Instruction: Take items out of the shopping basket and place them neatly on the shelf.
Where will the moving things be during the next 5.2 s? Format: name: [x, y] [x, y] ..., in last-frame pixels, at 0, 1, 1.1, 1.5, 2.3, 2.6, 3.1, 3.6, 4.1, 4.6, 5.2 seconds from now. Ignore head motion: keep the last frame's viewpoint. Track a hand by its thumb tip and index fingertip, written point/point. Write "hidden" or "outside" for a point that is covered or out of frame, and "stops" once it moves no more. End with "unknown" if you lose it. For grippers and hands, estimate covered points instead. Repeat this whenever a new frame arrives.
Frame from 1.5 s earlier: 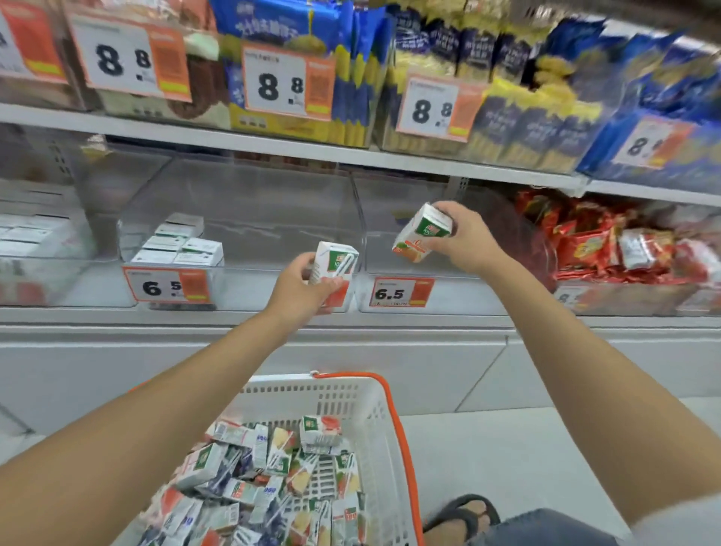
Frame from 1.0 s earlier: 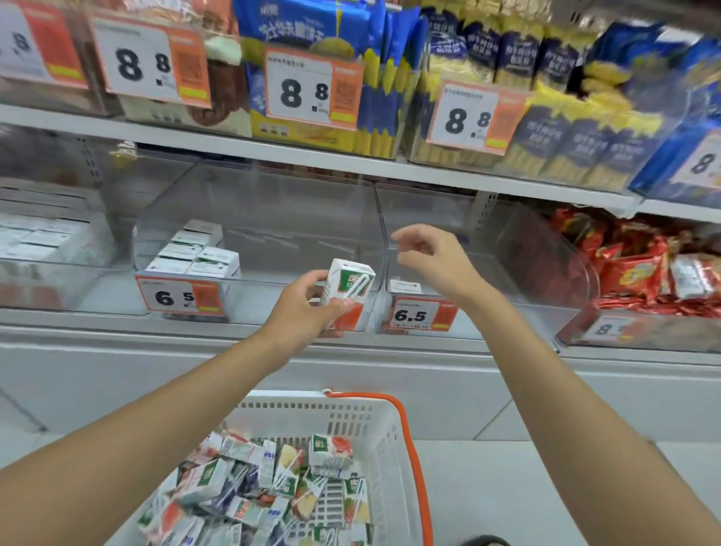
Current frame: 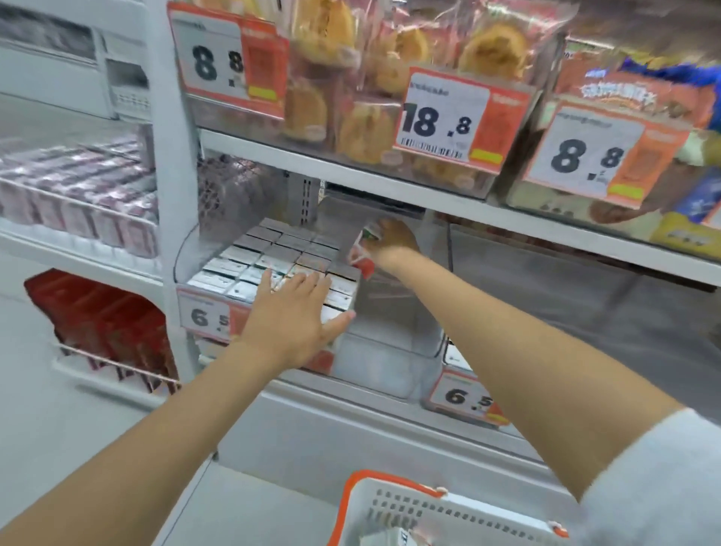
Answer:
peach juice carton: hidden hidden hidden hidden outside outside outside [686, 506] [655, 481] [512, 384] [386, 237]
left hand: [350, 309]/[329, 274] outside/[429, 532] outside outside outside outside outside [709, 527]/[683, 482] [685, 519]/[641, 458] [519, 428]/[485, 365] [334, 293]/[319, 251]
right hand: [361, 246]/[361, 238] outside/[482, 540] outside outside outside outside outside outside outside [525, 391]/[504, 359] [393, 234]/[396, 226]

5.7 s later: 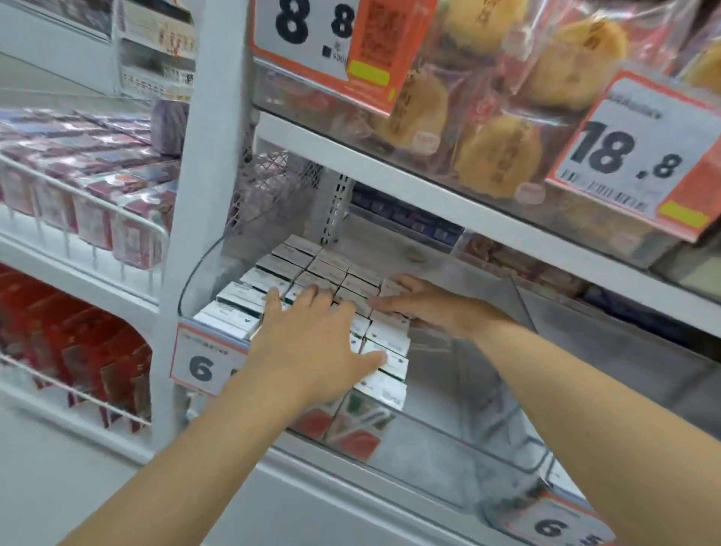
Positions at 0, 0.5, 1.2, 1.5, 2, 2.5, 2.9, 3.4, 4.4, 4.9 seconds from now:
grape juice carton: hidden hidden hidden hidden outside outside outside outside [576, 417] [576, 417]
grape juice carton: outside outside outside outside outside outside outside outside [570, 395] [570, 395]
left hand: [385, 348]/[357, 302] [375, 340]/[365, 311] outside outside outside outside outside outside [657, 527]/[558, 366] outside
right hand: [365, 302]/[378, 278] [405, 372]/[417, 330] outside outside outside outside outside outside [588, 426]/[582, 369] outside

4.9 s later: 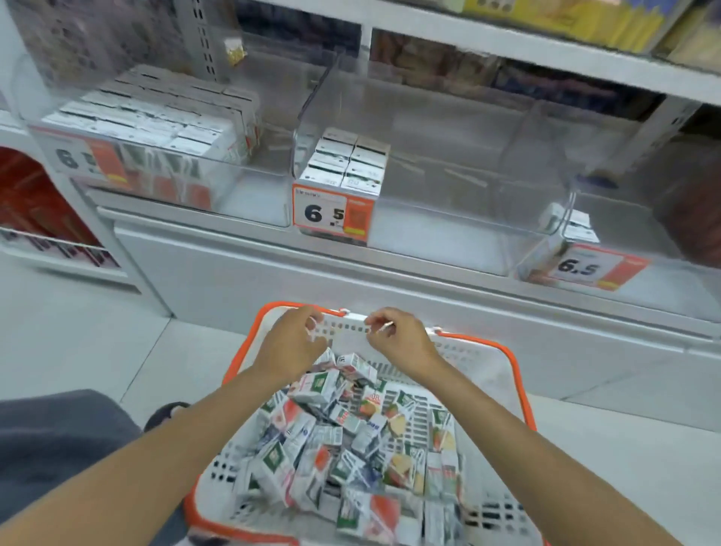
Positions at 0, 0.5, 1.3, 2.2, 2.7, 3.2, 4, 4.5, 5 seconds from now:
peach juice carton: [314, 386] [315, 383] [243, 361] [295, 280] [225, 94] [236, 177] [233, 185] stops
peach juice carton: [290, 417] [290, 417] [276, 416] [272, 273] [226, 66] [224, 142] [234, 145] stops
left hand: [324, 342]/[322, 323] [283, 374]/[291, 349] [253, 363]/[251, 343] [317, 283]/[310, 253] [218, 96]/[201, 59] [208, 184]/[185, 119] [274, 333]/[267, 318] [322, 433]/[326, 422] [352, 445]/[349, 408]
right hand: [369, 338]/[363, 329] [320, 386]/[330, 360] [279, 417]/[288, 417] [303, 292]/[316, 209] [201, 123]/[239, 71] [218, 167]/[220, 164] [323, 338]/[315, 327] [392, 464]/[387, 455] [423, 457]/[415, 448]

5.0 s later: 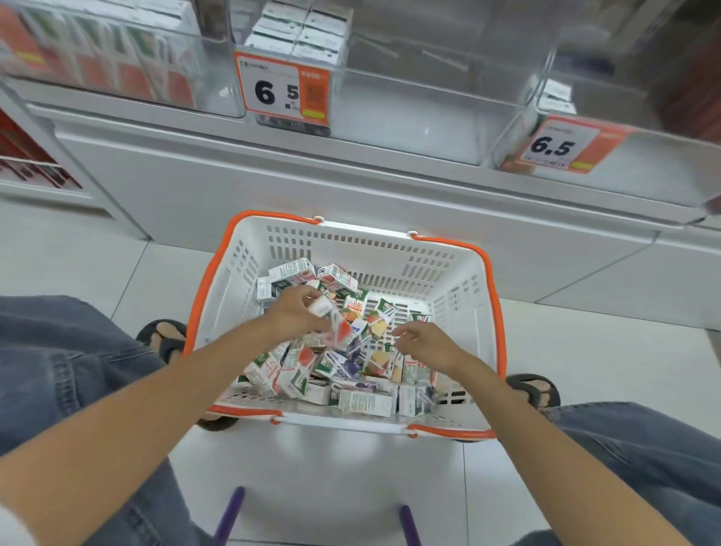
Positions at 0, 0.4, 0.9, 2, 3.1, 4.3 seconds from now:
peach juice carton: [331, 320] [309, 329] [305, 300] [259, 166] outside [188, 3]
peach juice carton: [366, 401] [361, 403] [334, 280] [288, 175] outside outside
left hand: [327, 335]/[325, 305] [309, 335]/[307, 320] [303, 265]/[315, 280] [284, 215]/[272, 143] [112, 21]/outside [122, 28]/outside
right hand: [396, 345]/[389, 339] [361, 414]/[360, 389] [330, 304]/[336, 258] [278, 198]/[259, 159] outside [128, 5]/outside

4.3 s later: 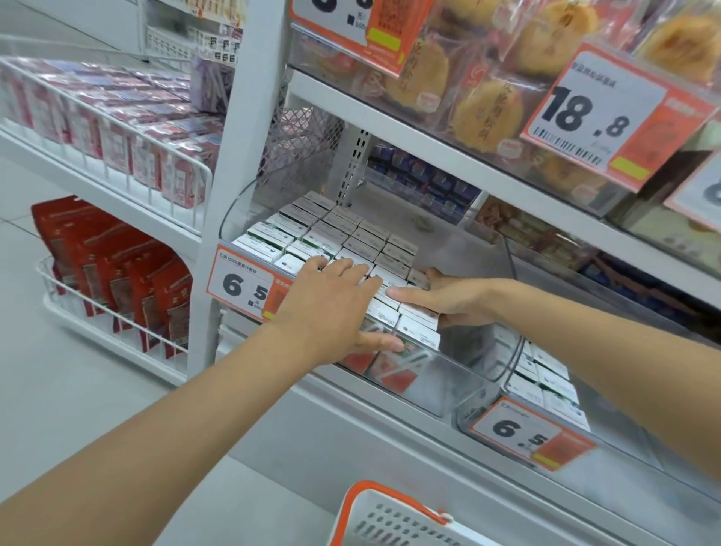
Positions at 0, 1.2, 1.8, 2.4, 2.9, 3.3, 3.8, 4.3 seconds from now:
peach juice carton: hidden outside outside outside outside outside [474, 273] [432, 260]
peach juice carton: outside outside outside outside outside outside [484, 275] [441, 251]
left hand: [405, 342]/[380, 273] outside outside outside outside outside/[466, 461] [434, 318]/[405, 233] [418, 313]/[399, 262]
right hand: [386, 298]/[414, 280] outside outside outside outside outside/[465, 493] [455, 297]/[493, 254] [426, 278]/[437, 246]

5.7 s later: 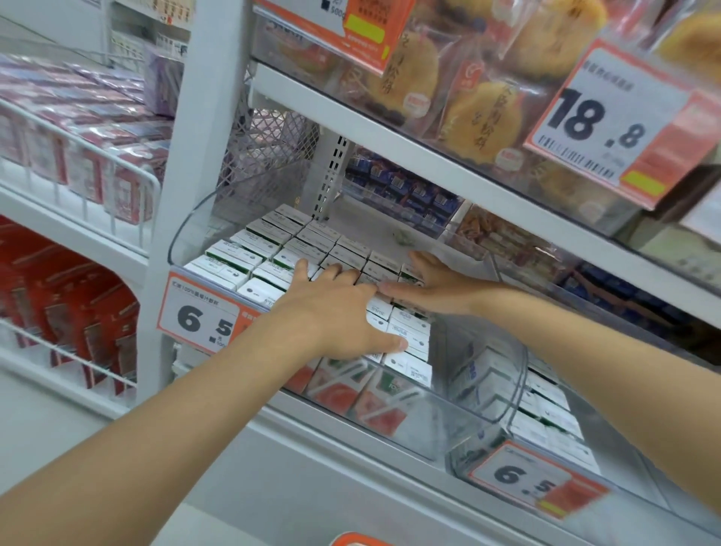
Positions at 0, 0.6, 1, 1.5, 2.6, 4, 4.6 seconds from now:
grape juice carton: hidden hidden hidden hidden outside [597, 437] [597, 437]
grape juice carton: outside outside outside outside outside [564, 467] [564, 467]
left hand: [406, 342]/[377, 283] outside/[398, 539] outside outside outside outside/[588, 528] outside
right hand: [377, 286]/[408, 251] outside/[447, 522] outside outside outside [673, 525]/[672, 518] outside

